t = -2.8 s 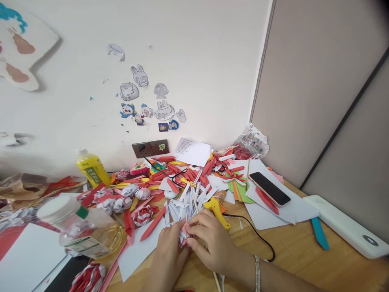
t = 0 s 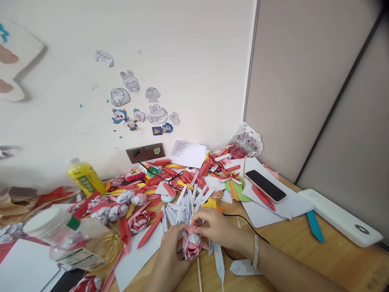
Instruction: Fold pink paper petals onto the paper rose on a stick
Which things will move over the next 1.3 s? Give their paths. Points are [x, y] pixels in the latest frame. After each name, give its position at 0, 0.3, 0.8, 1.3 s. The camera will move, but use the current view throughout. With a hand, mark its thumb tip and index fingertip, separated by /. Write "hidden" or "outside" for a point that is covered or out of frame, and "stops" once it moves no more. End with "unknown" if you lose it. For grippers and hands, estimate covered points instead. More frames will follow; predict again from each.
left hand: [192, 248]/[192, 232] [192, 248]/[192, 233] [194, 249]/[192, 238] [190, 244]/[189, 225]
right hand: [191, 233]/[192, 231] [194, 228]/[192, 233] [189, 240]/[188, 243] [193, 225]/[187, 226]

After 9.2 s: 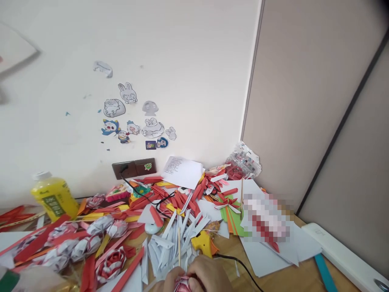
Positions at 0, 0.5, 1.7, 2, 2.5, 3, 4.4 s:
pink and white paper rose: [182, 285] [173, 283] outside outside [180, 290] stops
right hand: [188, 281]/[187, 281] [180, 257]/[179, 271] [187, 254]/[182, 263] [178, 275]/[177, 262] [181, 265]/[184, 266] [182, 269]/[185, 266] [181, 270]/[176, 274]

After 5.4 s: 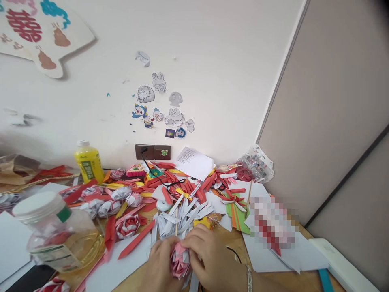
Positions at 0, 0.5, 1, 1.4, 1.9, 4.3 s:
yellow hot glue gun: [203, 223] [203, 223] [203, 223] [203, 223] [203, 223] [222, 214]
left hand: [180, 259]/[182, 246] [183, 268]/[184, 238] [184, 264]/[182, 242] [183, 262]/[189, 234] [177, 261]/[188, 237] unknown
right hand: [192, 251]/[177, 251] [190, 236]/[185, 235] [188, 240]/[185, 239] [187, 241]/[187, 242] [188, 237]/[193, 242] [223, 219]/[223, 209]

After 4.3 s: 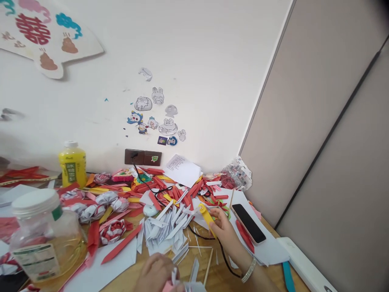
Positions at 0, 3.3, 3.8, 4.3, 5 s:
pink and white paper rose: hidden [181, 271] [185, 269] [182, 279] [180, 291]
yellow hot glue gun: [207, 217] [200, 239] stops
right hand: [208, 221]/[209, 213] [182, 264]/[183, 267] [183, 265]/[188, 272] [185, 262]/[188, 270] [182, 266]/[186, 270]

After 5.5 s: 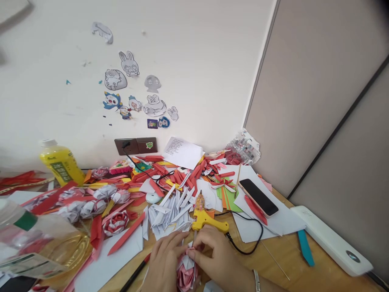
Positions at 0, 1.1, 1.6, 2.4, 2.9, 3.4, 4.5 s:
pink and white paper rose: [187, 271] [186, 268] [186, 269] [183, 262] [190, 270] [189, 266] [181, 258]
left hand: [186, 268]/[191, 249] [188, 265]/[191, 242] [187, 266]/[192, 245] [188, 262]/[189, 242] [178, 262]/[191, 240] [185, 264]/[189, 244] [184, 261]/[185, 239]
right hand: [188, 251]/[195, 255] [190, 248]/[195, 256] [191, 249]/[197, 257] [193, 250]/[192, 261] [192, 250]/[191, 257] [193, 243]/[193, 253] [195, 252]/[185, 245]

